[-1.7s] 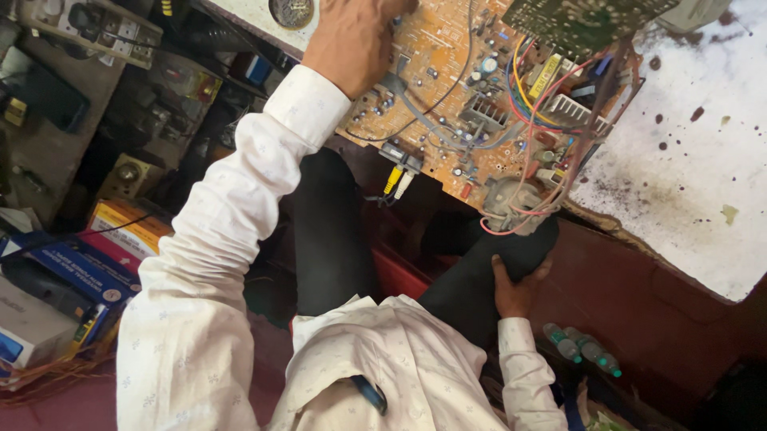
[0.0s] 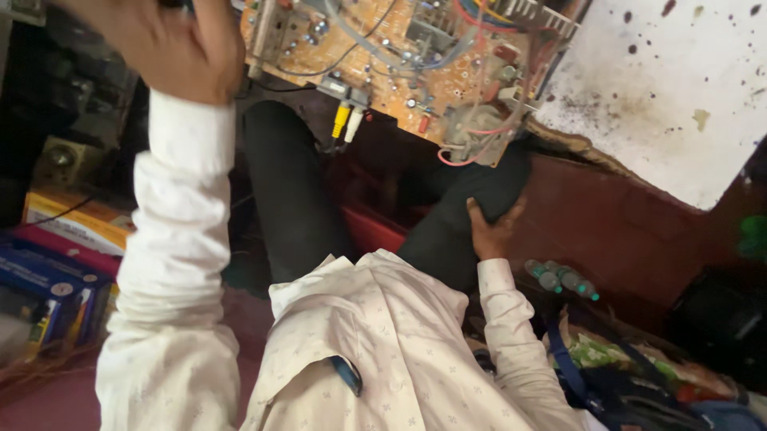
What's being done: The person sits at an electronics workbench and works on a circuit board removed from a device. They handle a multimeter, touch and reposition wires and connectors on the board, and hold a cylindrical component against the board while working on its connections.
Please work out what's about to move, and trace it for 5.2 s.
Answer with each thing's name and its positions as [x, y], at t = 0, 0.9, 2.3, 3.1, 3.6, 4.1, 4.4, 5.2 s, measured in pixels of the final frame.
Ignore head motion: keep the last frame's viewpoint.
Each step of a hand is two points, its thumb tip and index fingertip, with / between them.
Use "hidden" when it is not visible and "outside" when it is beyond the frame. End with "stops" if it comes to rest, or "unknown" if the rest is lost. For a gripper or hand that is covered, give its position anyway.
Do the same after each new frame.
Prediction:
orange TV circuit board: [401, 18] [401, 18] [399, 28] [398, 40] [398, 49] [390, 31] [391, 28] [393, 34]
left hand: outside [307, 170]/[249, 132] [280, 75]/[255, 38] [290, 108]/[263, 82] [284, 102]/[268, 73] [270, 77]/[244, 43] [266, 75]/[246, 54] [274, 87]/[255, 68]

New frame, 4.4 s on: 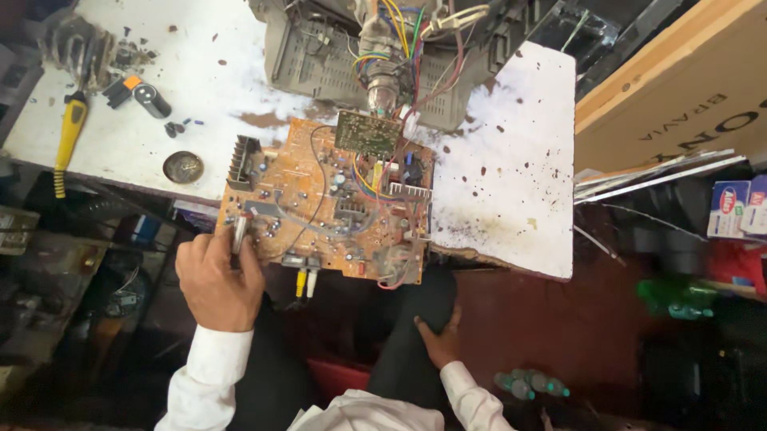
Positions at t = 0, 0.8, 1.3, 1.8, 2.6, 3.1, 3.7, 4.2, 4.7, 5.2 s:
orange TV circuit board: [328, 200] [330, 203] [343, 202] [345, 217] [343, 221] [343, 228] [357, 226] [359, 226] [353, 221] [355, 215]
left hand: [247, 241]/[232, 229] [251, 250]/[235, 239] [255, 252]/[242, 239] [259, 261]/[243, 243] [261, 261]/[243, 247] [261, 265]/[242, 249] [265, 264]/[246, 250] stops
right hand: [414, 316]/[453, 298] [412, 318]/[459, 298] [414, 313]/[458, 289] [421, 316]/[437, 300] [421, 318]/[432, 305] [422, 319]/[431, 305] [421, 317]/[429, 306] [420, 314]/[429, 304] [421, 315]/[433, 304] [418, 313]/[435, 302]

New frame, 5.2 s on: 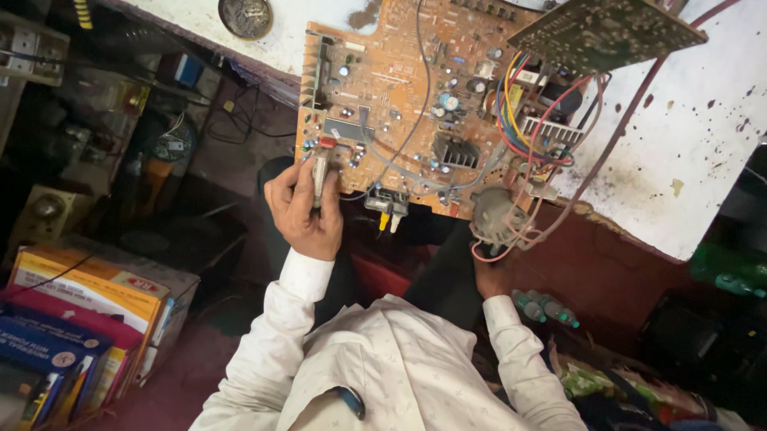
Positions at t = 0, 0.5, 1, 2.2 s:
right hand: [472, 242]/[492, 234] [469, 241]/[525, 220] [399, 274]/[399, 256] [374, 204]/[378, 183]

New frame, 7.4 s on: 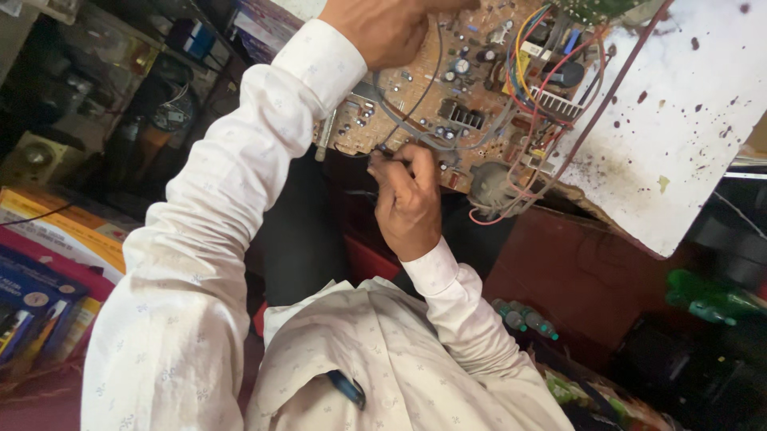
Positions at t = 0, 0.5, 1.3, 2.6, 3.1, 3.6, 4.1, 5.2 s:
orange TV circuit board: [441, 86] [442, 85] [442, 83] [442, 85] [442, 84] [440, 84] [442, 85] [445, 103]

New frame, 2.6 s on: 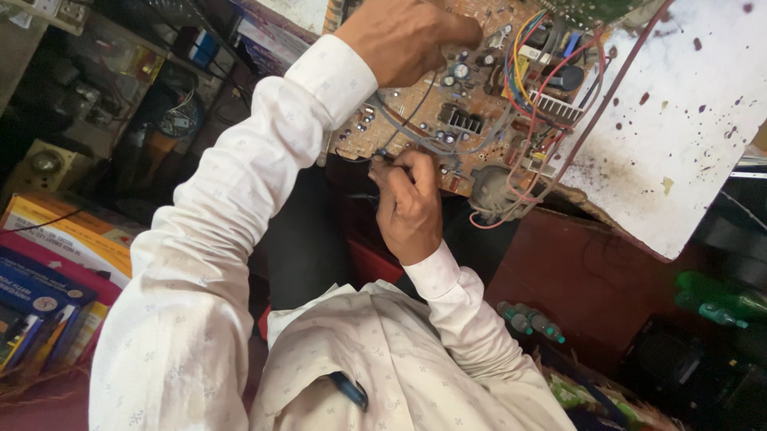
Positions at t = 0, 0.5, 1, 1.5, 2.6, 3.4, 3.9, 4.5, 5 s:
orange TV circuit board: [441, 90] [442, 89] [439, 88] [441, 90] [445, 107] [439, 119] [439, 123] [431, 131] [417, 131]
left hand: [437, 52]/[471, 38] [436, 56]/[460, 39] [439, 49]/[462, 38] [435, 63]/[459, 49] unknown
right hand: [382, 174]/[376, 163] [381, 175]/[376, 163] [379, 175]/[376, 163] [385, 177]/[376, 164] [380, 171]/[375, 161] [390, 178]/[389, 154] [389, 179]/[385, 158] [376, 173]/[376, 162] [387, 211]/[393, 197]

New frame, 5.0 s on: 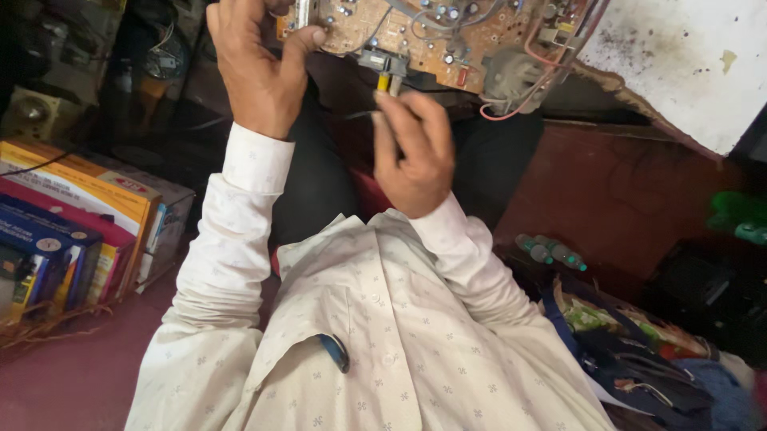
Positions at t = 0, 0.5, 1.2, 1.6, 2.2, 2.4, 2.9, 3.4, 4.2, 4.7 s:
orange TV circuit board: [413, 10] [420, 13] outside outside outside outside outside outside outside outside
left hand: [312, 32]/[280, 13] [313, 35]/[283, 24] [315, 39]/[290, 25] [315, 36]/[287, 28] [313, 33]/[286, 18] [314, 32]/[288, 18] [314, 27]/[288, 9] [319, 23]/[293, 3] [320, 29]/[293, 3] [318, 20]/outside
right hand: [384, 113]/[388, 91] [449, 107]/[470, 77] [448, 101]/[460, 73] [444, 102]/[457, 72] [438, 108]/[458, 73] [436, 109]/[459, 72] [472, 152]/[477, 151] [477, 164]/[537, 142] [472, 151]/[535, 137] [470, 151]/[540, 137]

